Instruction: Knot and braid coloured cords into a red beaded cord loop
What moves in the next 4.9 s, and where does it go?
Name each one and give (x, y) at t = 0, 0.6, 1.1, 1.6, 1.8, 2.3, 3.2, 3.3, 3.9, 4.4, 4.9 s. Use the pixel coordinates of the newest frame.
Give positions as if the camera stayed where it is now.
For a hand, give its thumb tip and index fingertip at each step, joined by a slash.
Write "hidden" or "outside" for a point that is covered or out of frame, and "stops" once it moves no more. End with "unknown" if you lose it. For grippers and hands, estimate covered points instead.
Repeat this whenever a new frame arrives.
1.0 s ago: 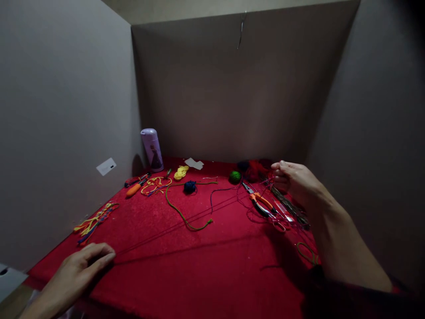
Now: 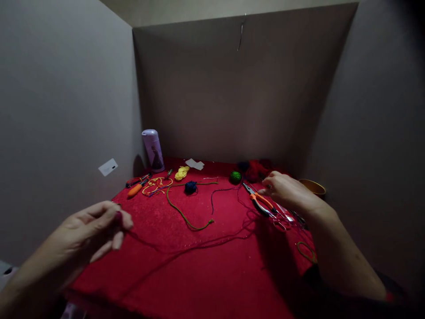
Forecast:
magenta-red cord: (199, 245) (192, 206) (187, 188) (212, 231) (218, 236) (200, 235) (205, 239) (225, 238) (215, 225) (215, 223) (215, 220)
green cord: (174, 206) (174, 206) (174, 206) (174, 206) (174, 206) (174, 206) (174, 206) (174, 206) (172, 195) stops
left hand: (123, 211)/(124, 220) (174, 196)/(171, 205) (100, 220)/(97, 225) (150, 196)/(154, 192) (232, 218)/(233, 202) (202, 193)/(195, 205) (198, 195)/(199, 201) (202, 208)/(204, 210) (207, 196)/(205, 200) stops
right hand: (257, 191)/(263, 193) (200, 206)/(201, 222) (258, 163)/(259, 174) (235, 189)/(239, 203) (219, 202)/(226, 218) (208, 210)/(216, 224) (216, 209)/(221, 216) (224, 210)/(230, 216) (210, 197)/(218, 206) (207, 195)/(213, 210) (210, 193)/(213, 203)

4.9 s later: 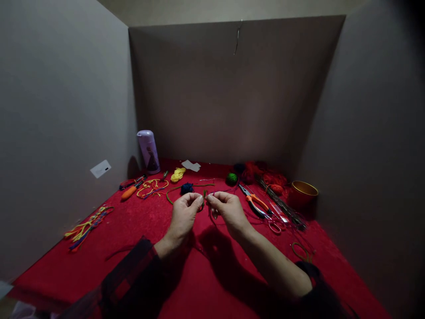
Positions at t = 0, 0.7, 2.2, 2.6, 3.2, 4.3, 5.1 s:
magenta-red cord: (212, 223) (211, 219) (234, 168) (236, 171) (234, 177) (214, 221) (212, 220)
green cord: (168, 198) (168, 198) (231, 168) (239, 170) (240, 175) (140, 234) (140, 233)
left hand: (206, 196)/(204, 201) (209, 196)/(203, 198) (162, 180)/(157, 183) (156, 184)/(153, 186) (153, 192)/(149, 198) (223, 206)/(227, 204) (221, 204)/(219, 204)
right hand: (207, 196)/(210, 205) (209, 195)/(208, 200) (313, 154)/(319, 154) (321, 157)/(329, 153) (319, 157)/(327, 154) (225, 203)/(223, 209) (223, 205)/(222, 210)

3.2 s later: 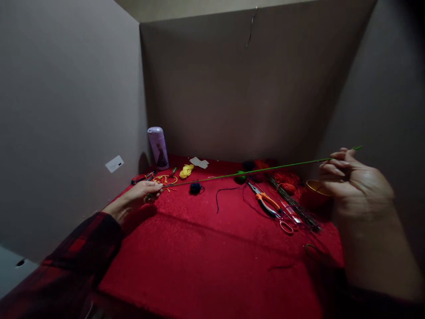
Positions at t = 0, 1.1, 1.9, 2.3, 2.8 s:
magenta-red cord: (246, 174) (225, 217) stops
green cord: (256, 171) (150, 228) stops
left hand: (164, 187)/(160, 193) (234, 202)/(237, 201) (232, 200)/(229, 200) (236, 205)/(231, 203) (233, 200)/(230, 199)
right hand: (340, 155)/(351, 151) (236, 199)/(234, 206) (234, 201)/(232, 207) (232, 204)/(234, 210) (232, 207)/(232, 212)

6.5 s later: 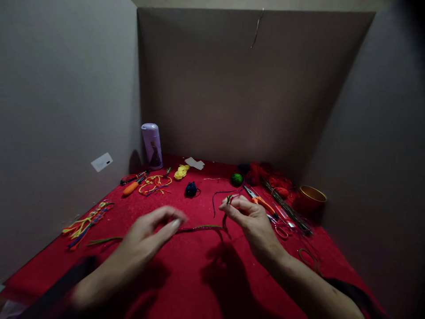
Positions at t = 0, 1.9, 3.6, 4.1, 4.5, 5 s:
magenta-red cord: (199, 229) (228, 207) (288, 154) (383, 151) outside (284, 263)
green cord: (189, 229) (228, 206) hidden hidden hidden (222, 249)
left hand: (196, 210)/(200, 208) (143, 222)/(139, 230) unknown
right hand: (223, 204)/(223, 212) (314, 184)/(315, 184) (414, 88)/(416, 96) unknown

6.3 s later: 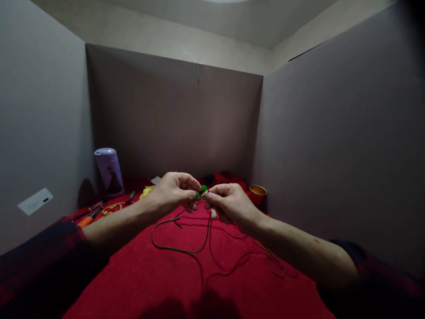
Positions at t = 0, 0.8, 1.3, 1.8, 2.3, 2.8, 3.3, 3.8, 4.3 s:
magenta-red cord: (218, 264) (219, 265) (214, 244) (196, 208) (195, 137) (193, 214) (155, 233) (181, 239) (184, 233)
green cord: (186, 252) (188, 251) (190, 249) (229, 161) (204, 138) (200, 232) (208, 242) (210, 250) (201, 255)
left hand: (204, 196)/(201, 191) (203, 195)/(202, 196) (210, 179)/(210, 185) (194, 172)/(191, 183) (131, 133)/(128, 140) (190, 172)/(183, 175) (185, 185)/(178, 195) (192, 193)/(191, 195) (197, 191)/(189, 204)
right hand: (203, 193)/(205, 202) (202, 193)/(198, 200) (202, 176)/(205, 189) (276, 137)/(275, 139) (288, 141)/(286, 140) unknown

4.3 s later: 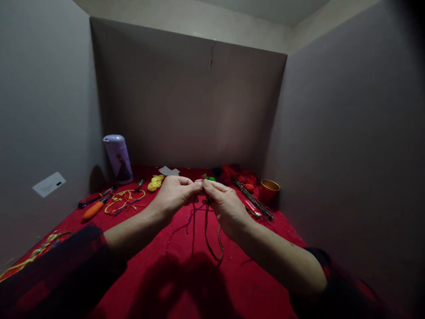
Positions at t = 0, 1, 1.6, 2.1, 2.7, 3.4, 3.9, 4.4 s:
magenta-red cord: (194, 226) (216, 214) (241, 149) (219, 148) (200, 215) (209, 232) (204, 240) (204, 236)
green cord: (212, 251) (217, 219) (220, 158) (210, 149) (200, 220) (208, 234) (213, 232) (208, 226)
left hand: (208, 182)/(199, 195) (195, 138)/(197, 151) (186, 172)/(184, 183) unknown
right hand: (204, 182)/(198, 187) (203, 166)/(203, 178) (308, 90)/(292, 99) (292, 121)/(283, 129) (184, 178)/(188, 188) (193, 197)/(191, 195) (201, 189)/(202, 197) (196, 186)/(193, 192)

